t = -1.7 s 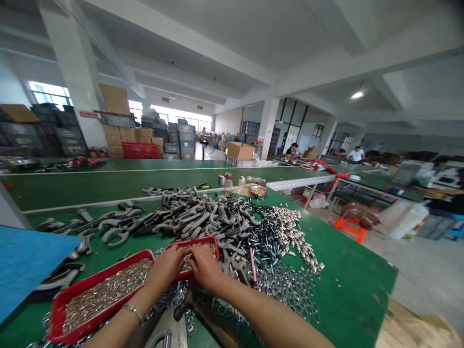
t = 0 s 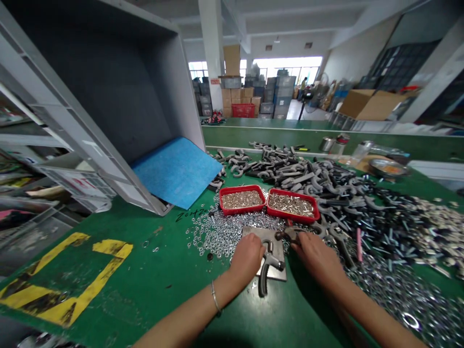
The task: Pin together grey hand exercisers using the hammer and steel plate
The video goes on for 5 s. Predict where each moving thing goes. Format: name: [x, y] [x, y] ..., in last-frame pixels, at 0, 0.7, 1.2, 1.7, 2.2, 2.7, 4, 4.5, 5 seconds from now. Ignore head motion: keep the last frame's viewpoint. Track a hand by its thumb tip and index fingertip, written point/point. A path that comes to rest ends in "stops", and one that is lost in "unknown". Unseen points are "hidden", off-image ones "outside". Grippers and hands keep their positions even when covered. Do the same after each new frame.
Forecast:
grey and black hand exerciser: [267, 263] [268, 256] [260, 254] [253, 253] [264, 255] [263, 257] [261, 251] stops
wooden-handled claw hammer: [318, 265] [307, 260] [326, 278] stops
red-handled awl: hidden [287, 230] [287, 230] [288, 224] [281, 230] [269, 236] [306, 239] stops
left hand: [263, 246]/[261, 247] [271, 272]/[268, 252] unknown
right hand: [293, 246]/[294, 245] [299, 258]/[300, 263] [306, 242]/[306, 240] [293, 228]/[295, 226] [273, 227]/[275, 232] [261, 235]/[265, 237] [244, 195]/[247, 193] [271, 221]/[272, 223] [266, 241]/[271, 245]

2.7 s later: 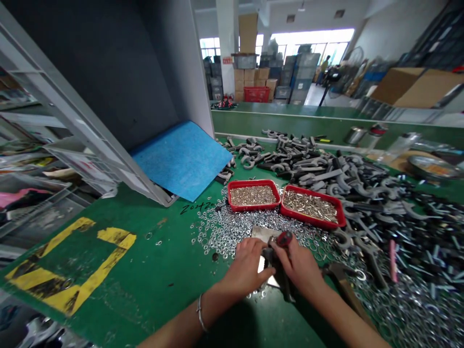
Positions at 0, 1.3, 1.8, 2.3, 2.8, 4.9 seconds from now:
wooden-handled claw hammer: [352, 300] [352, 300] [352, 300] [352, 300] [352, 300] [339, 292]
red-handled awl: [282, 241] [326, 248] stops
left hand: [273, 270]/[270, 249] [251, 194]/[251, 194] [246, 191]/[250, 192] [245, 195]/[247, 196] [263, 235]/[264, 238] [292, 199]/[294, 200]
right hand: [276, 243]/[279, 244] [256, 192]/[259, 190] [288, 227]/[289, 229] [282, 251]/[287, 255] [280, 253]/[284, 256] [347, 327]/[334, 297]

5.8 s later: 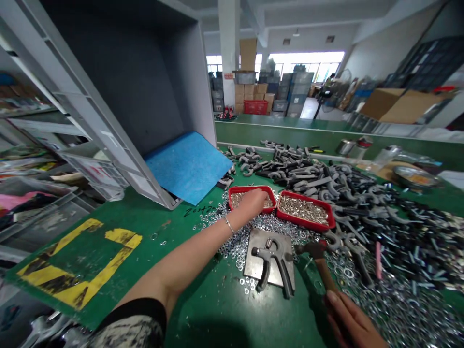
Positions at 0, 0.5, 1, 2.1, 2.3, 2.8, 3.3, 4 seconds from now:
wooden-handled claw hammer: [328, 282] hidden hidden [324, 294] [324, 294] [324, 293] [323, 283] [319, 263]
left hand: [267, 202]/[268, 202] [244, 198]/[244, 201] [268, 231]/[271, 230] [276, 235]/[274, 240] [276, 236]/[275, 240] [276, 240]/[275, 241] [273, 242]/[274, 242] [271, 235]/[272, 237]

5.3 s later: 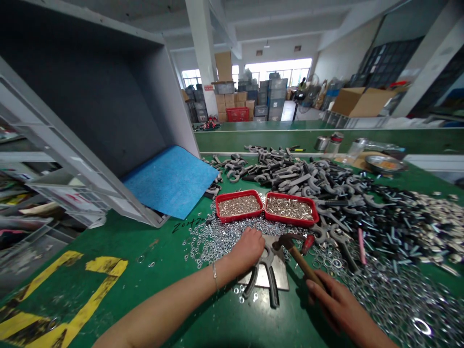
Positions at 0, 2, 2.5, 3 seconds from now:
grey and black hand exerciser: [263, 266] [130, 301] stops
wooden-handled claw hammer: [308, 273] [287, 281] hidden hidden
blue plastic sheet: [173, 181] [177, 176] [144, 127] [143, 132]
left hand: [263, 246]/[262, 246] [175, 210]/[183, 200] [94, 137]/[104, 135] [73, 125]/[78, 124]

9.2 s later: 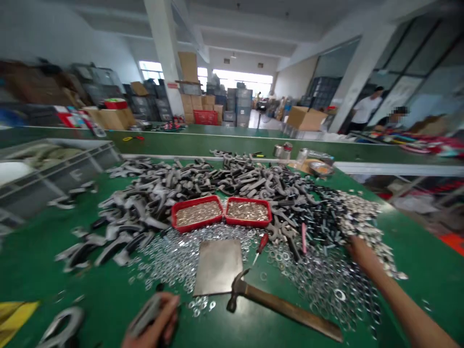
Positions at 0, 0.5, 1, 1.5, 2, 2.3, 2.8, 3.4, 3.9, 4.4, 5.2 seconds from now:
wooden-handled claw hammer: [279, 305] [276, 294] [273, 279] [294, 295] stops
grey and black exerciser handle half: [155, 280] [169, 307] [168, 283] [198, 320] outside outside outside [209, 317] [231, 343] [204, 324] [216, 311]
small steel spring: hidden hidden [258, 274] [232, 317] [222, 336] [218, 341] [230, 330] [240, 309] [234, 318] [204, 293] [213, 295]

